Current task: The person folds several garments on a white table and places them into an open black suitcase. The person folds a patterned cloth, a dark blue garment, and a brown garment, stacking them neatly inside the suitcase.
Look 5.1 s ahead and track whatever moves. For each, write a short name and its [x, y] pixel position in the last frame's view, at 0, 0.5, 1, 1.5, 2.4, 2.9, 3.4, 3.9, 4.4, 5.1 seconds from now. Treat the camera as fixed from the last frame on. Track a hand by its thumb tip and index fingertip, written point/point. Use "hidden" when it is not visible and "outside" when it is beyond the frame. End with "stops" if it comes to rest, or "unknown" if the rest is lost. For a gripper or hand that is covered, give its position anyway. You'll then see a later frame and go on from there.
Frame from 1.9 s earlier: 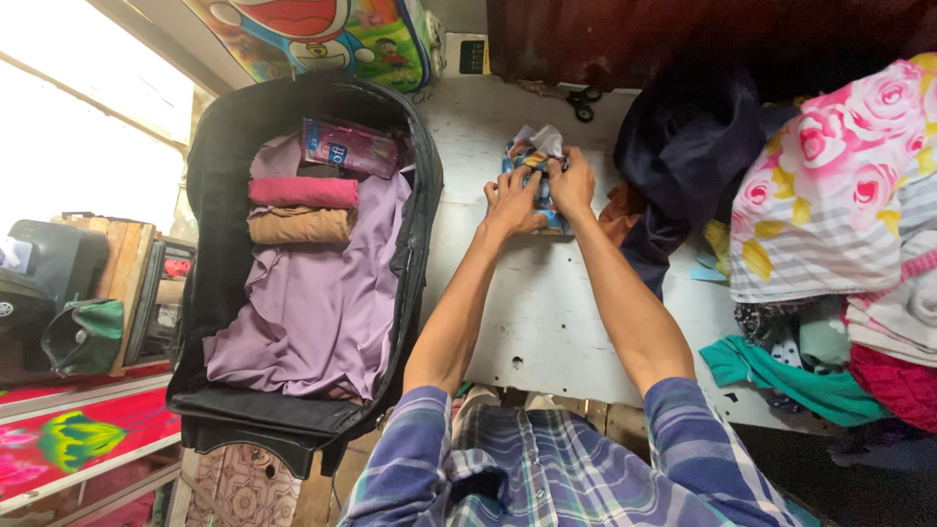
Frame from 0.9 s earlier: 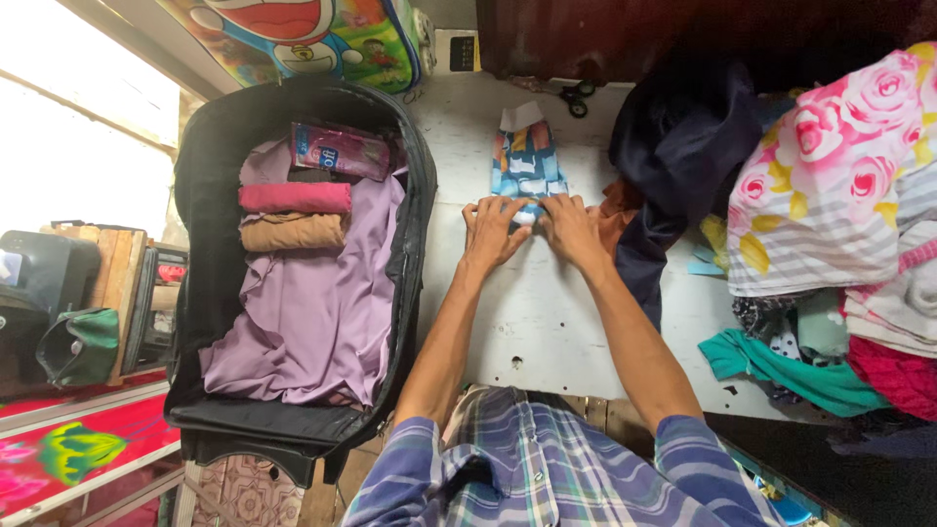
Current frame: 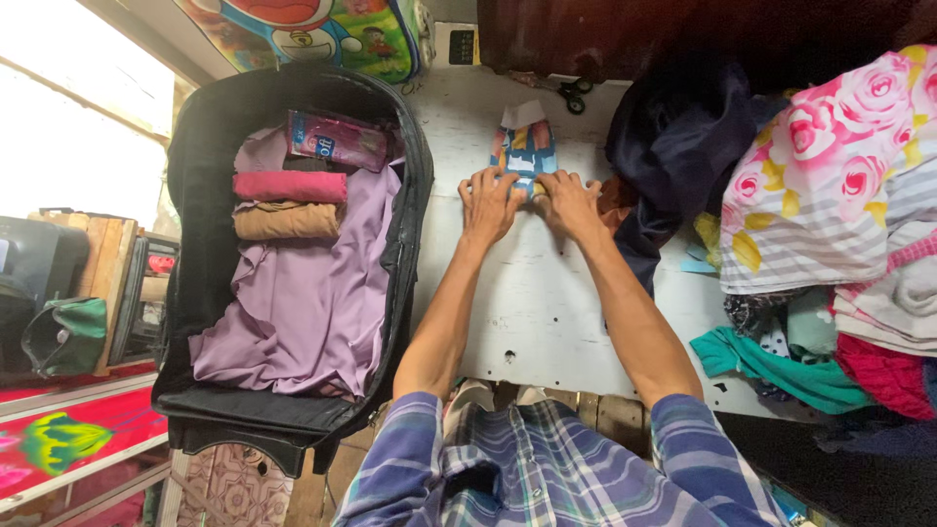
blue patterned cloth: [523, 158] [526, 164] [524, 154] [527, 148] [526, 144] [514, 136] [505, 130] [441, 141] [303, 179] [250, 190]
left hand: [524, 193]/[516, 176] [524, 188]/[514, 178] [521, 182]/[520, 161] [521, 148]/[520, 133] [522, 140]/[517, 131] [525, 133]/[480, 126] [525, 138]/[472, 111] [443, 147]/[383, 126] [305, 189]/[269, 193] [271, 211]/[219, 213]
right hand: [538, 200]/[538, 183] [534, 208]/[542, 180] [535, 171]/[545, 154] [532, 155]/[537, 138] [535, 147]/[534, 129] [537, 128]/[537, 118] [529, 138]/[526, 129] [460, 147]/[462, 136] [324, 186]/[327, 169] [264, 193]/[265, 174]

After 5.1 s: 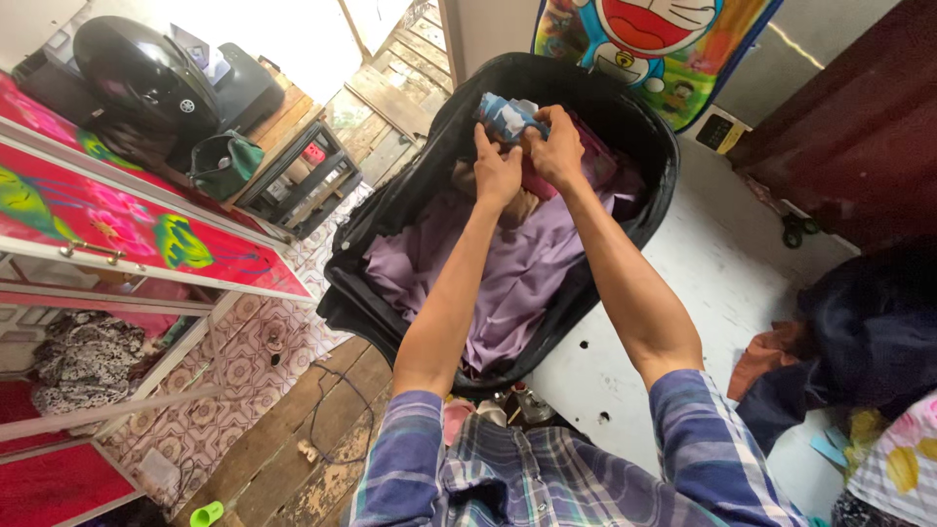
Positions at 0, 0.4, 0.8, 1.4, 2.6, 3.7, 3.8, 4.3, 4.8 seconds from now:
blue patterned cloth: [511, 120] [513, 119] [524, 107] [562, 122] stops
dark navy garment: [864, 337] [864, 337] [864, 337] [864, 337] [802, 337] [749, 316] [754, 315] [723, 318] [704, 310]
left hand: [520, 148]/[475, 122] [521, 148]/[496, 110] [534, 127]/[513, 98] [797, 246]/[806, 232] [881, 379]/[877, 340] [767, 326]/[814, 298] [781, 329]/[820, 307] [783, 318]/[811, 294] [741, 292]/[738, 271]
right hand: [529, 132]/[540, 117] [532, 129]/[538, 114] [545, 122]/[553, 103] [820, 261]/[820, 254] [835, 388]/[842, 380] [746, 343]/[757, 339] [746, 344]/[750, 340] [824, 341]/[855, 323] [805, 316]/[821, 305]

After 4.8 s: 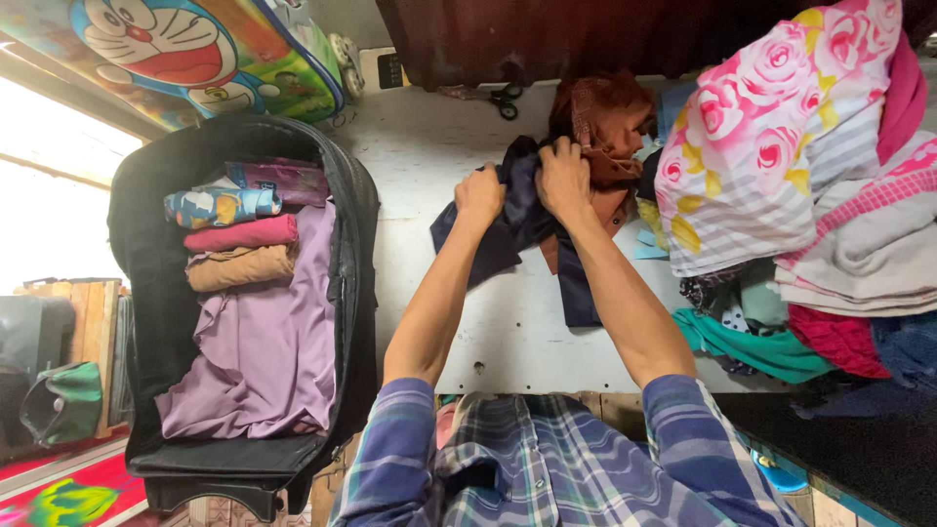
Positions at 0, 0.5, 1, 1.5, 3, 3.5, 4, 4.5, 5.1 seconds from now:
dark navy garment: [523, 208] [502, 214] [489, 217] [492, 215] [491, 226] [479, 218] [490, 219] [481, 224] [476, 211]
left hand: [502, 188]/[489, 174] [493, 175]/[501, 148] [462, 173]/[455, 164] [445, 184]/[425, 168] [493, 184]/[471, 141] [456, 144]/[459, 129] [489, 194]/[475, 153] [460, 176]/[460, 143] [444, 145]/[452, 147]
right hand: [541, 172]/[541, 155] [508, 166]/[511, 144] [502, 161]/[513, 144] [527, 148]/[543, 146] [485, 151]/[486, 167] [483, 155]/[485, 144] [508, 146]/[507, 140] [502, 179]/[474, 166] [489, 223]/[492, 207]

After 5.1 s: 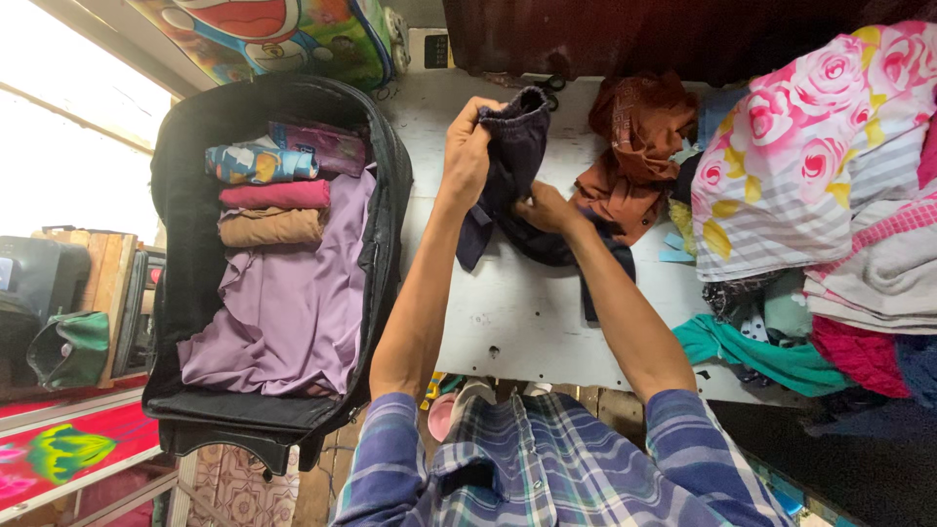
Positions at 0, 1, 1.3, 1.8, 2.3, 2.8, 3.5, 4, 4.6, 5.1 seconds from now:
dark navy garment: [515, 183] [508, 150] [510, 158] [507, 198] [503, 222] [516, 233] [515, 236] [518, 247] [517, 236] [520, 230]
left hand: [495, 113]/[503, 115] [493, 165]/[507, 155] [504, 207]/[503, 190] [496, 299]/[493, 280] [490, 325]/[492, 316] [516, 325]/[493, 301] [495, 261]/[487, 256] [484, 258]/[467, 258] [504, 243]/[480, 238] [506, 220]/[489, 213]
right hand: [518, 205]/[522, 190] [537, 191]/[547, 145] [555, 199]/[543, 189] [547, 287]/[537, 283] [528, 319]/[535, 315] [540, 327]/[550, 319] [550, 267]/[563, 264] [566, 265]/[582, 258] [555, 242]/[571, 231] [549, 216]/[555, 212]

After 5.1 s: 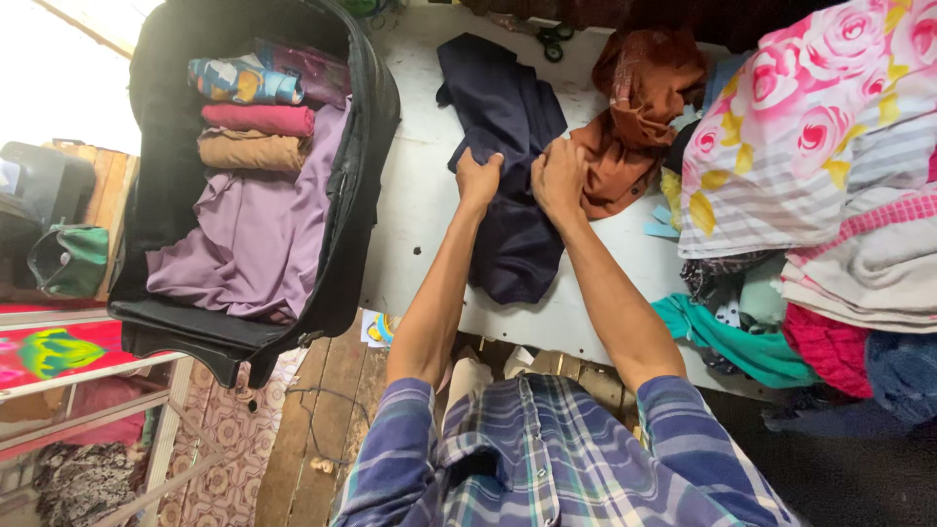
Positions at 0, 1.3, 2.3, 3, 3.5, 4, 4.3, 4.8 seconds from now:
dark navy garment: [512, 168] [518, 160] [519, 159] [524, 165] [517, 162] [514, 144] [513, 149] [508, 154]
left hand: [499, 157]/[484, 150] [494, 108]/[506, 113] [494, 74]/[488, 64] [502, 74]/[501, 66] [494, 72]/[492, 106] [484, 80]/[481, 39] [495, 97]/[499, 96] [495, 85]/[479, 79]
right hand: [543, 154]/[548, 151] [535, 101]/[556, 91] [538, 95]/[532, 81] [544, 97]/[536, 89] [534, 88]/[529, 68] [525, 82]/[519, 59] [519, 91]/[519, 92] [515, 77]/[517, 86]

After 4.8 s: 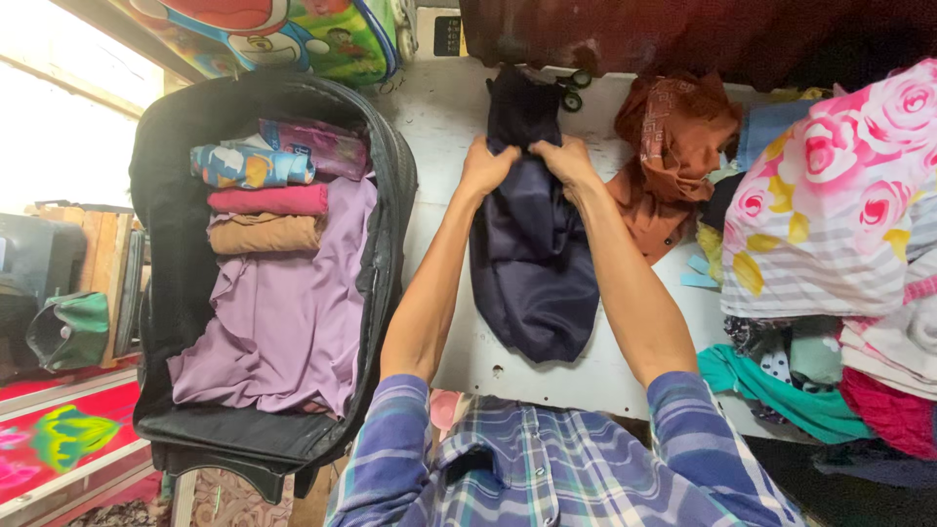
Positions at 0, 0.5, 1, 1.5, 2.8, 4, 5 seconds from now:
dark navy garment: [530, 220] [531, 221] [527, 210] [527, 204] [529, 208] [525, 221] [525, 263]
left hand: [514, 150]/[495, 140] [511, 123]/[474, 112] [503, 107]/[497, 72] [502, 64]/[501, 46] [492, 104]/[450, 62] [494, 246]/[487, 243] [507, 356]/[477, 330]
right hand: [535, 143]/[536, 148] [527, 147]/[526, 131] [534, 104]/[549, 79] [540, 81]/[544, 72] [524, 171]/[530, 133] [535, 233]/[537, 213] [523, 358]/[541, 340]

